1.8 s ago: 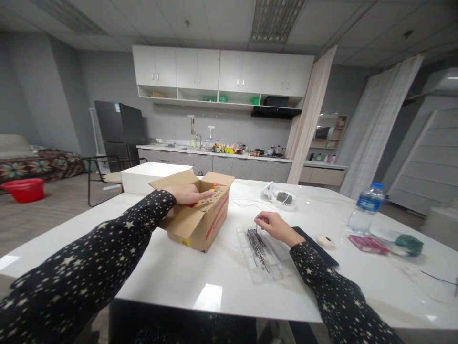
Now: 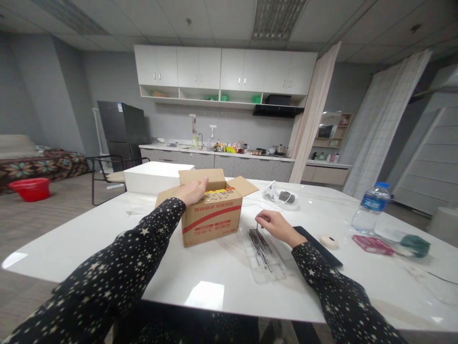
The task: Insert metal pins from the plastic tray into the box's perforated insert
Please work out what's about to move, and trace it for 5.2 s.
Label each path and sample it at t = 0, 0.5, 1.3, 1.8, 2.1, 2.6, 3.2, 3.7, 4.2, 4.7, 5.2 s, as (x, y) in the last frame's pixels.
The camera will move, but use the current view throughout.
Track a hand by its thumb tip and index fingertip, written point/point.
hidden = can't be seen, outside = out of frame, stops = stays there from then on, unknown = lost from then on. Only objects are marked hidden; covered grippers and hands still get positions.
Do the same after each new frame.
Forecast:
thin metal pin: (258, 226) (258, 221) (246, 183) (231, 174) (228, 173) (230, 175) (225, 179) stops
right hand: (256, 219)/(257, 223) (255, 211)/(259, 217) (249, 182)/(248, 185) (231, 172)/(229, 174) (229, 168)/(227, 171) (233, 167)/(229, 173) (225, 171)/(221, 176) (224, 172)/(219, 177) (222, 177)/(216, 175) stops

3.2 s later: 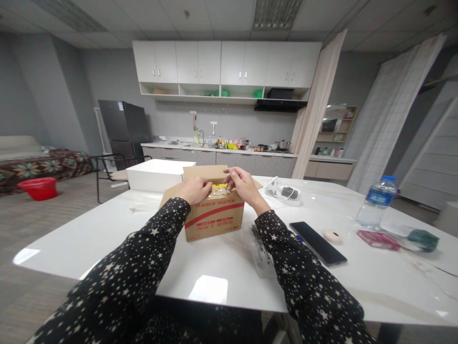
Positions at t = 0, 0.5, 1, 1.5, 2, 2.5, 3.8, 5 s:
right hand: (229, 168)/(224, 174) (227, 169)/(223, 174) (225, 174)/(219, 172) stops

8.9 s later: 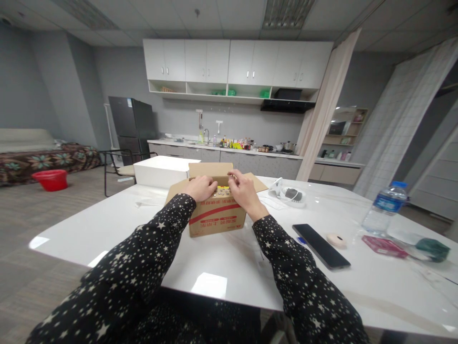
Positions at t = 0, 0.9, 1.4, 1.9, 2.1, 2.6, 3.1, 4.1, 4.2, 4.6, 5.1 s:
thin metal pin: (230, 179) (230, 179) (230, 179) (229, 182) (228, 182) (231, 180) (231, 185) (230, 186) stops
right hand: (230, 179)/(225, 176) (231, 179)/(225, 176) (231, 179)/(226, 175) (230, 182)/(224, 181) (230, 184)/(224, 183) (235, 179)/(227, 175) (239, 182)/(227, 180) (240, 185)/(226, 181) (240, 185)/(226, 181) (239, 185)/(226, 181) (236, 190)/(227, 191)

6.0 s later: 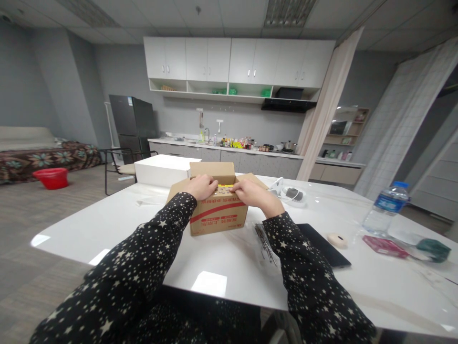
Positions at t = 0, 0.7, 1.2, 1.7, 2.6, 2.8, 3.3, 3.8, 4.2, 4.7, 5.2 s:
left hand: (217, 182)/(212, 190) (216, 181)/(213, 189) (216, 181)/(213, 189) (216, 181)/(213, 190) (218, 182)/(215, 188) (218, 182)/(216, 188) (217, 181)/(214, 190) (217, 181)/(213, 190) (217, 178)/(213, 188) (179, 146)/(204, 153) (172, 169)/(208, 169)
right hand: (236, 193)/(228, 197) (240, 180)/(235, 180) (239, 182)/(233, 183) (244, 197)/(239, 197) (243, 161)/(227, 180) (245, 160)/(226, 181) (254, 167)/(236, 188) (272, 191)/(260, 204) (266, 203)/(263, 211) (262, 206)/(261, 214) (262, 207)/(260, 214)

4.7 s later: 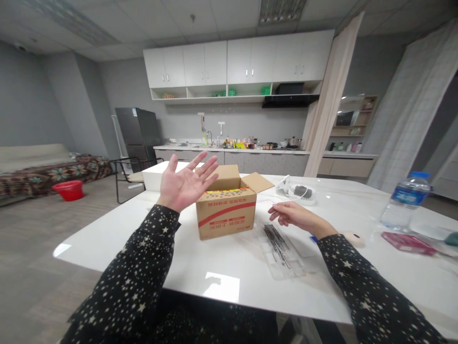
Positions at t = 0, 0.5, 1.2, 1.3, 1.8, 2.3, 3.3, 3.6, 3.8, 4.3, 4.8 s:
left hand: (183, 152)/(208, 157) (178, 175)/(213, 173) (203, 184)/(203, 184) (206, 184)/(203, 181) (217, 193)/(205, 186) (220, 197)/(204, 191) stops
right hand: (270, 206)/(269, 214) (269, 207)/(268, 215) (276, 221)/(279, 226) (278, 222)/(279, 225) (281, 241)/(276, 236) (285, 253)/(280, 248) (278, 252)/(283, 257) (281, 261)/(285, 264) (282, 262)/(285, 268) (284, 261)/(285, 264) (285, 264)/(288, 267)

